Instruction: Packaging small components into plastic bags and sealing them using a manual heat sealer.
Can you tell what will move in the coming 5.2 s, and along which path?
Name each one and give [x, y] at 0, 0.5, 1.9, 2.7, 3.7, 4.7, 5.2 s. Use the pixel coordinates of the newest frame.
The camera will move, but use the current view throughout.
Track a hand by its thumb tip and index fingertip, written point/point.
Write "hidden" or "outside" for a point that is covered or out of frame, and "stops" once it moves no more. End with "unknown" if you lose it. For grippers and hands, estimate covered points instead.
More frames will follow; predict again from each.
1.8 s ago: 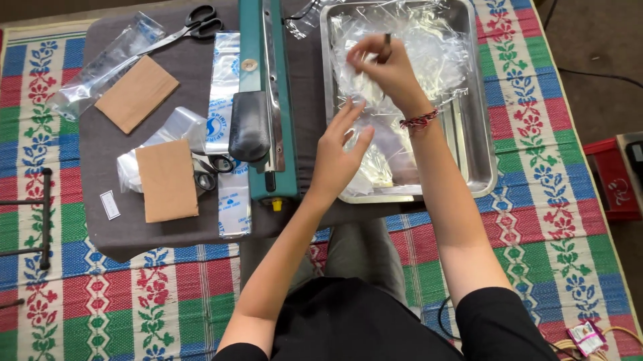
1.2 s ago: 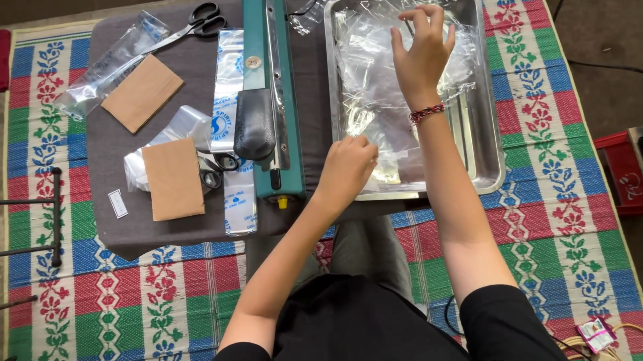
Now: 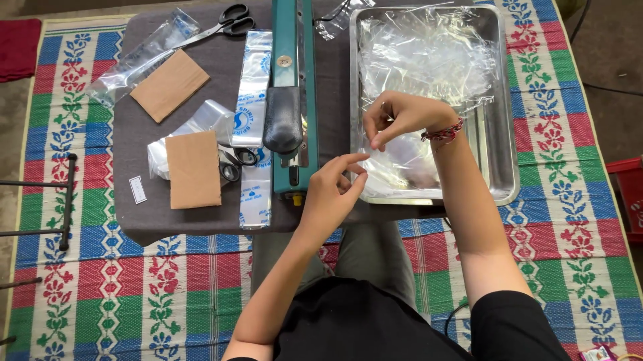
metal tweezers: hidden [372, 96] [345, 86] [338, 92] [339, 93] [356, 81] [354, 82]
teal heat sealer: [292, 96] [292, 96] [292, 96] [292, 96] [306, 91] [300, 94] [298, 96]
small clear plastic bag: [372, 155] [325, 132] [259, 97] [257, 95] [275, 94] stops
left hand: [363, 176]/[367, 157] [303, 172]/[304, 165] [225, 93]/[225, 86] [221, 91]/[220, 84] [299, 174]/[294, 133] [269, 178]/[295, 165] [265, 177]/[296, 166]
right hand: [368, 151]/[372, 148] [347, 119]/[353, 123] [336, 83]/[331, 76] [330, 95]/[326, 86] [333, 94]/[327, 85] [350, 78]/[345, 78] [347, 78]/[343, 79]

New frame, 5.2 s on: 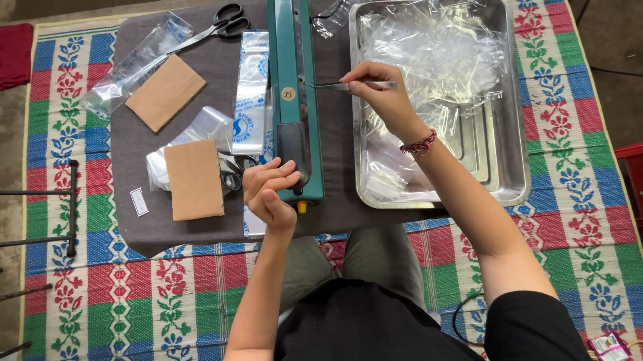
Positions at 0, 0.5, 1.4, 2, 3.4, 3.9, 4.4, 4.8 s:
metal tweezers: [354, 85] [356, 81] [345, 92] [343, 87] [340, 84] [345, 75] [396, 59] [398, 58]
small clear plastic bag: [269, 103] [269, 103] [267, 103] [266, 101] [262, 98] [261, 102] [217, 150] [380, 169]
left hand: [265, 190]/[296, 176] [265, 186]/[295, 175] [268, 136]/[267, 130] [270, 134]/[256, 108] [254, 131]/[248, 108] [247, 135]/[248, 117] [203, 164]/[195, 155] [363, 187]/[367, 179]
right hand: [346, 81]/[342, 83] [352, 76]/[346, 79] [335, 96]/[332, 90] [332, 91]/[330, 87] [341, 87]/[335, 84] [346, 76]/[346, 70] [393, 46]/[384, 48] [410, 164]/[348, 147]

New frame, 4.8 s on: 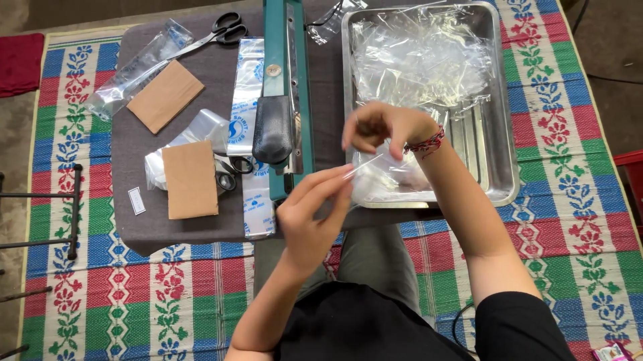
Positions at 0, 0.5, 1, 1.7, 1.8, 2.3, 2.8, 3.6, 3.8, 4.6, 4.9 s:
metal tweezers: [389, 62] [392, 61] [417, 48] [405, 47] [403, 48] [399, 53] [378, 112] [373, 93] [372, 88] [340, 94] [337, 92]
small clear plastic bag: [370, 166] [381, 100] [407, 70] hidden hidden hidden hidden hidden hidden hidden hidden
small clear plastic bag: hidden hidden hidden hidden hidden [372, 176] [336, 151] [296, 145] [290, 137] [254, 106] [248, 103]
left hand: [351, 183]/[354, 174] [373, 164]/[373, 142] [389, 202]/[376, 201] [375, 173]/[372, 152] [374, 170]/[372, 151] [380, 174]/[369, 178] [339, 153]/[333, 165] [255, 160]/[254, 154] [245, 144]/[246, 137] [229, 110]/[231, 105] [221, 103]/[223, 99]
right hand: [400, 163]/[341, 147] [373, 69]/[369, 70] [406, 54]/[412, 40] [395, 49]/[395, 44] [392, 51]/[393, 47] [388, 52]/[391, 56] [382, 112]/[344, 118] [333, 97]/[329, 114] [368, 60]/[343, 90] [331, 98]/[326, 93] [329, 96]/[322, 90]

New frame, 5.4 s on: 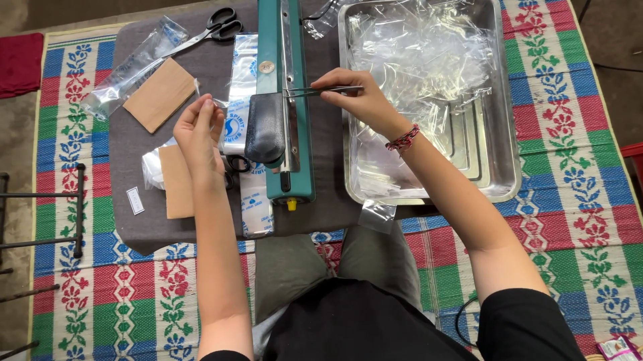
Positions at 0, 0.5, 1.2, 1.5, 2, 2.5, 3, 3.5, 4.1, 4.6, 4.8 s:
small clear plastic bag: [237, 102] [238, 102] [240, 103] [240, 104] [240, 100] [239, 98] [239, 99] [241, 101] [245, 100] [251, 102] [255, 102]
left hand: [210, 101]/[210, 96] [211, 103]/[211, 99] [213, 106]/[214, 102] [213, 107]/[213, 102] [215, 103]/[215, 98] [212, 98]/[213, 94] [212, 99]/[211, 95] [215, 103]/[215, 98] [211, 108]/[188, 97] [281, 201]/[284, 159] [289, 205]/[289, 172]

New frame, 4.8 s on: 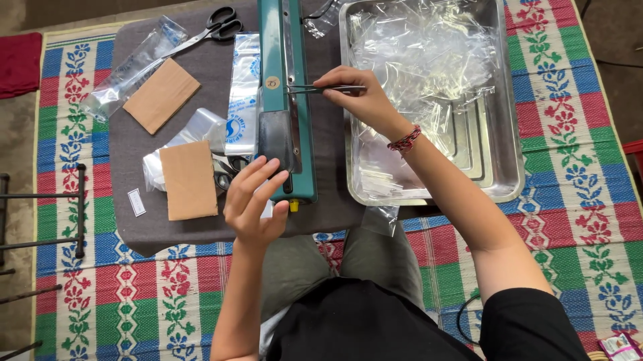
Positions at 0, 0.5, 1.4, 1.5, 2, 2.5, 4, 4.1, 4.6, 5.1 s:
metal tweezers: [328, 88] [342, 68] [337, 70] [336, 71] [336, 73] [337, 76] [327, 93] stops
left hand: [289, 208]/[289, 173] [282, 203]/[287, 182] [277, 204]/[286, 183] [277, 203]/[286, 184] [276, 202]/[285, 184] [273, 198]/[285, 181] [265, 131]/[257, 113] [261, 130]/[255, 110] [246, 133]/[246, 109] [246, 132]/[246, 109]
right hand: [323, 92]/[315, 83] [339, 70]/[332, 65] [334, 74]/[328, 70] [335, 74]/[329, 69] [333, 75]/[327, 71] [333, 78]/[326, 72] [318, 94]/[314, 85] stops

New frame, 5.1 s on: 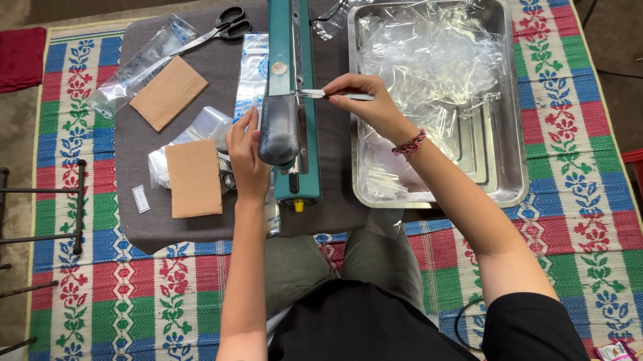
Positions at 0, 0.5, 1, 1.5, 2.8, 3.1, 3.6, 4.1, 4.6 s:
metal tweezers: [337, 95] [336, 101] [337, 106] [366, 69] [378, 254] [380, 253] [391, 247] [400, 241] [387, 236]
small clear plastic bag: [262, 105] [262, 108] [262, 111] [236, 144] [311, 234] [311, 228] [314, 220] [312, 217] [322, 214]
left hand: [256, 132]/[256, 108] [256, 132]/[256, 108] [253, 133]/[254, 109] [227, 158]/[217, 141] [316, 263]/[299, 231] [324, 268]/[303, 223] [329, 264]/[303, 221] [320, 257]/[302, 216] [323, 253]/[307, 211]
right hand: [327, 99]/[324, 90] [327, 105]/[323, 97] [329, 110]/[325, 104] [367, 66]/[367, 67] [339, 252]/[338, 265] [342, 247]/[341, 266] [343, 242]/[356, 222] [376, 219]/[366, 214] [343, 238]/[355, 208]

